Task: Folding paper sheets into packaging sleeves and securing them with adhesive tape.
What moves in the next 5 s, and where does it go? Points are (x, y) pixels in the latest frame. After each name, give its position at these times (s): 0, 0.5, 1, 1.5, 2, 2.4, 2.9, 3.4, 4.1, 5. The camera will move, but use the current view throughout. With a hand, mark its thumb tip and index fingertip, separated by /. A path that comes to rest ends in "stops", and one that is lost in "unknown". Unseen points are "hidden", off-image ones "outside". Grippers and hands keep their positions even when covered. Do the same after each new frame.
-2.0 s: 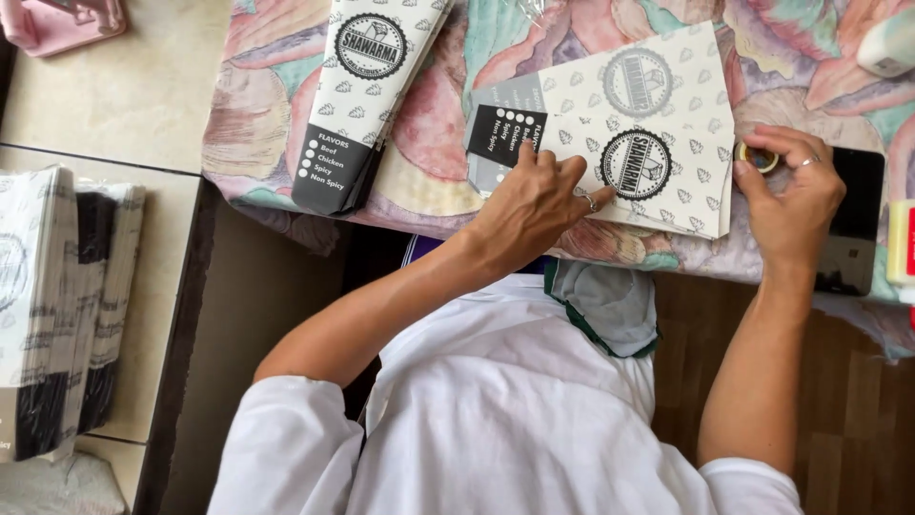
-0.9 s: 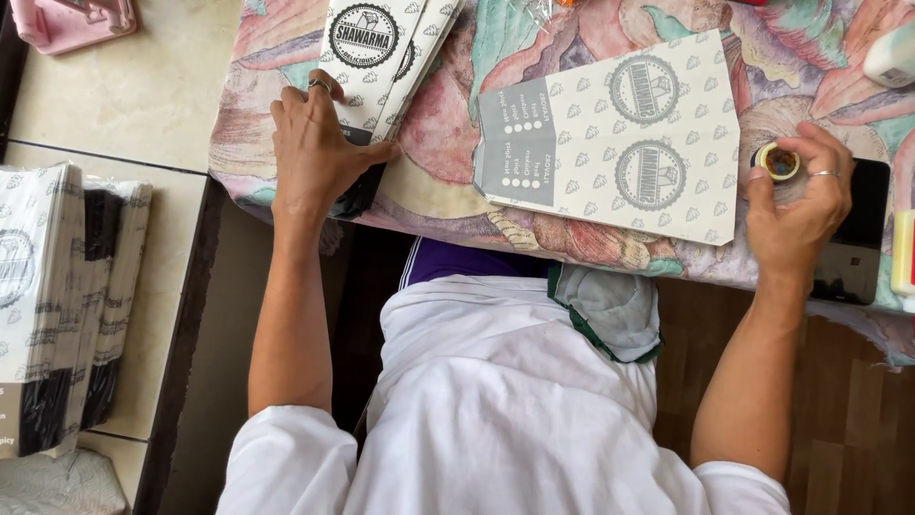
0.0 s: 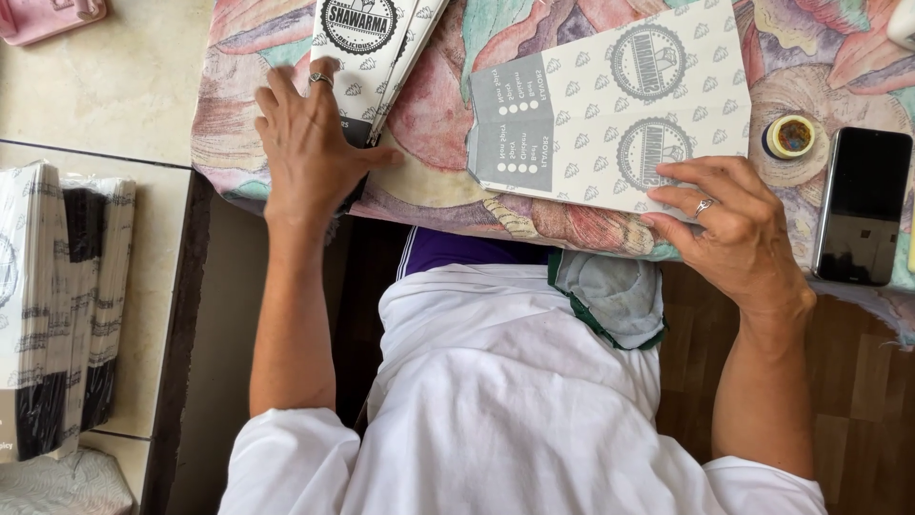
left hand: (400, 158)/(325, 68) (548, 198)/(537, 177) (548, 193)/(542, 175) (551, 188)/(539, 178) (549, 198)/(542, 174) (545, 198)/(542, 174) (548, 189)/(540, 176) (546, 188)/(542, 172) (541, 169)/(532, 169) (509, 182)/(513, 161)
right hand: (647, 206)/(655, 193) (647, 209)/(650, 194) (648, 211)/(651, 194) (649, 209)/(653, 194) (648, 187)/(654, 189) (633, 211)/(654, 193) (641, 199)/(653, 193) (648, 180)/(660, 187) (650, 177)/(659, 184) (545, 175)/(557, 180)

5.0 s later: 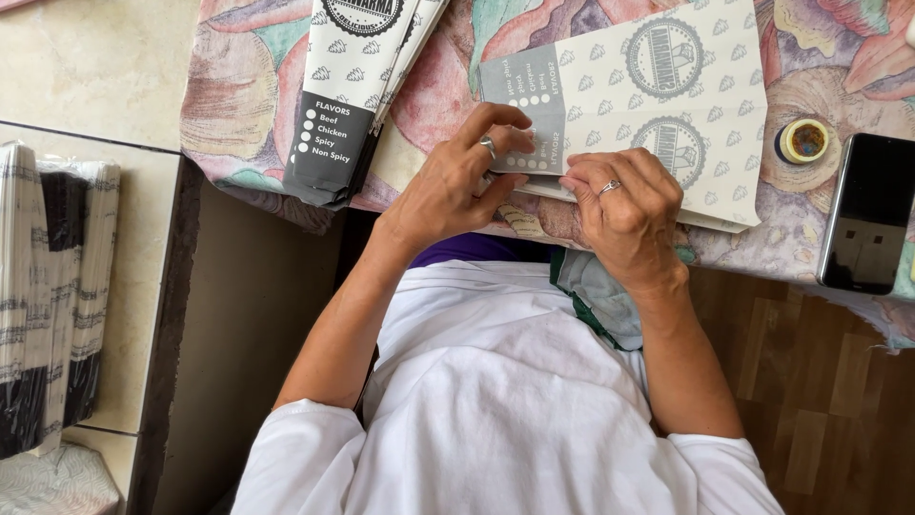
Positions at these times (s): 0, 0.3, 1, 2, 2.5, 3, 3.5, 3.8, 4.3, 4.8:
left hand: (521, 178)/(527, 155) (527, 185)/(523, 161) (512, 165)/(505, 164) (506, 160)/(503, 161) (505, 171)/(500, 169) (506, 167)/(496, 169) (499, 158)/(480, 168) (500, 156)/(480, 168) (498, 160)/(488, 167) (513, 165)/(538, 167)

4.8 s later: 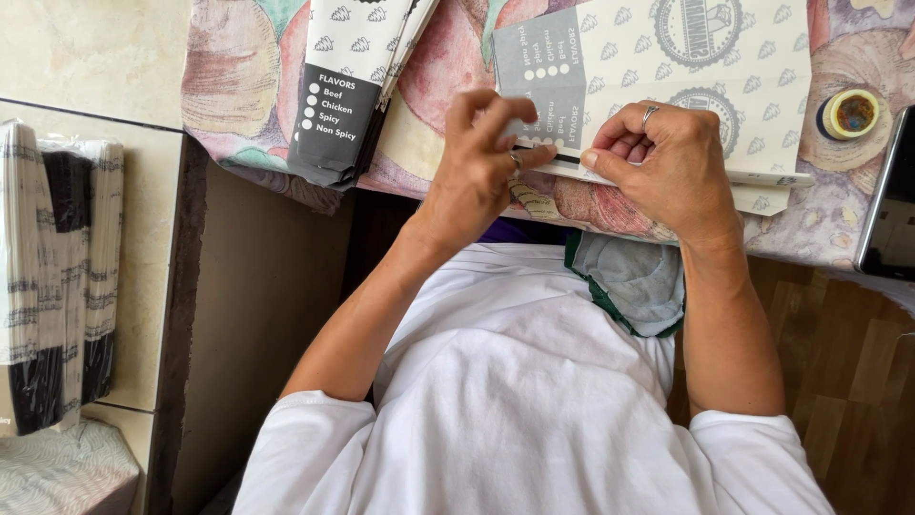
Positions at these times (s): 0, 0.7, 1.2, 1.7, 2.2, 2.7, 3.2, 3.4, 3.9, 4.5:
printed shawarma paper sheet: (656, 82) (658, 81) (665, 83) (662, 83) (663, 84) (665, 82) (669, 83) (664, 86) (672, 82) (677, 80)
small yellow tape roll: (851, 114) (851, 114) (851, 114) (851, 114) (851, 114) (851, 114) (851, 114) (851, 114) (851, 114) (779, 137)
left hand: (529, 143)/(556, 146) (566, 206)/(593, 158) (594, 225)/(603, 158) (578, 246)/(642, 159) (575, 245)/(666, 165) (575, 221)/(669, 165) (552, 176)/(671, 162) (576, 234)/(670, 167) (563, 192)/(669, 164) (546, 174)/(670, 162)
right hand: (585, 153)/(594, 151) (637, 164)/(651, 158) (635, 160)/(649, 156) (679, 175)/(695, 166) (681, 171)/(694, 163) (711, 178)/(729, 175) (711, 178)/(758, 180) (712, 176)/(759, 178) (786, 179)/(799, 180) (753, 146)/(790, 131)

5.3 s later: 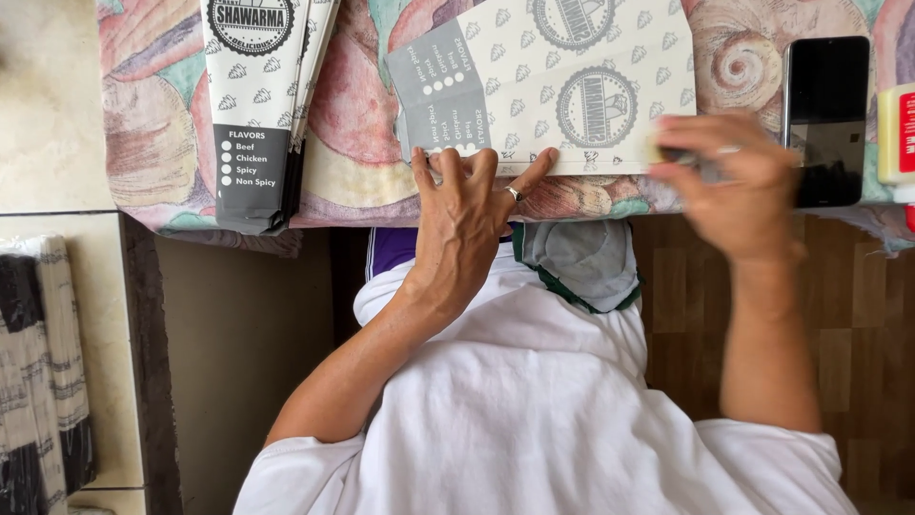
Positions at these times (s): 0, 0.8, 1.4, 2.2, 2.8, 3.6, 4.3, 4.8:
printed shawarma paper sheet: (549, 76) (539, 75) (536, 79) stops
small yellow tape roll: (663, 150) (664, 156) (505, 156) (528, 161) (472, 154) hidden hidden (347, 142)
left hand: (461, 186)/(559, 149) (486, 201)/(546, 145) (506, 214)/(482, 151) (505, 209)/(472, 148) (518, 191)/(489, 147) (498, 173)/(495, 169) (379, 161)/(397, 142) (421, 158)/(421, 179)
right hand: (650, 159)/(661, 136) (640, 171)/(657, 151) (488, 170)/(494, 154) (500, 179)/(516, 142) (532, 182)/(534, 154) (538, 168)/(534, 159) (525, 189)/(533, 158) (525, 167)/(535, 153)

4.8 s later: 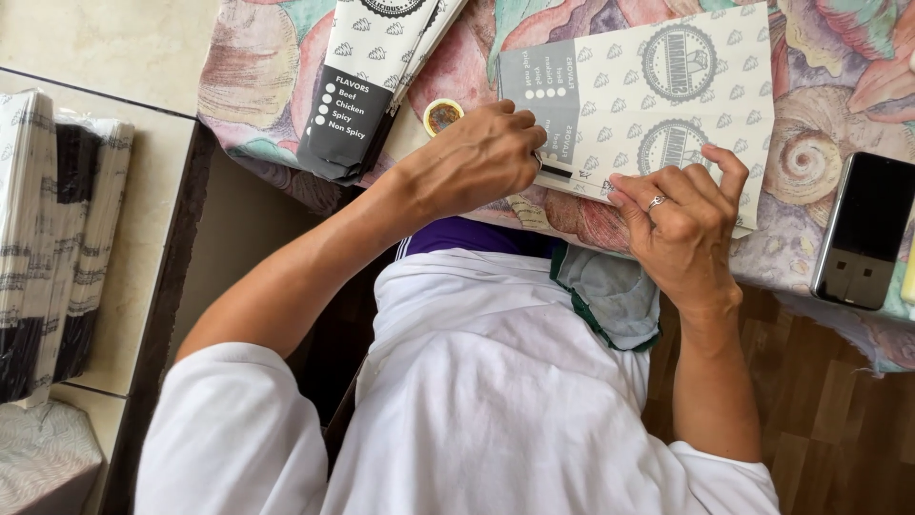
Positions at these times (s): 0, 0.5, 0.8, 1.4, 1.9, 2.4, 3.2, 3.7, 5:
printed shawarma paper sheet: (638, 113) (639, 112) (639, 109) (673, 68) (649, 92) (632, 91) (646, 115) (646, 119) (655, 131)
left hand: (508, 153)/(501, 172) (546, 133)/(527, 147) (571, 189)/(581, 184) (581, 213)/(569, 172) (586, 214)/(574, 160) (602, 200)/(573, 137) (599, 202)/(584, 139) (594, 187)/(581, 142) (542, 115)/(553, 117)
right hand: (607, 188)/(618, 179) (615, 175)/(623, 181) (620, 166)/(629, 184) (720, 106)/(721, 129) (616, 144)/(623, 160) (664, 11)/(668, 7) (621, 127)/(623, 131) (606, 148)/(614, 153) (698, 190)/(701, 186)

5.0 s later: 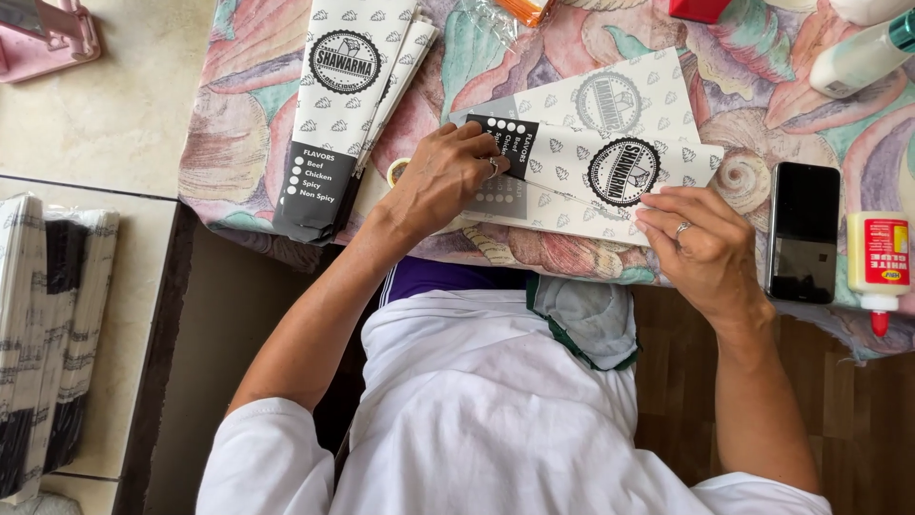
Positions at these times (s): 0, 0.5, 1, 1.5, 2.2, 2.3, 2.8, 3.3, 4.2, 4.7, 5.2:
left hand: (493, 164)/(503, 164) (489, 164)/(498, 167) (497, 174)/(507, 170) (493, 172)/(502, 182) (499, 173)/(517, 176) (498, 177)/(517, 176) (505, 177)/(536, 178) (512, 183)/(514, 200) (515, 184)/(514, 200) (523, 189)/(512, 210) (512, 182)/(508, 207)
right hand: (641, 215)/(641, 211) (647, 214)/(644, 215) (653, 210)/(650, 216) (657, 223)/(653, 225) (657, 221)/(655, 228) (656, 219)/(656, 219) (663, 225)/(661, 229) (657, 225)/(659, 225) stops

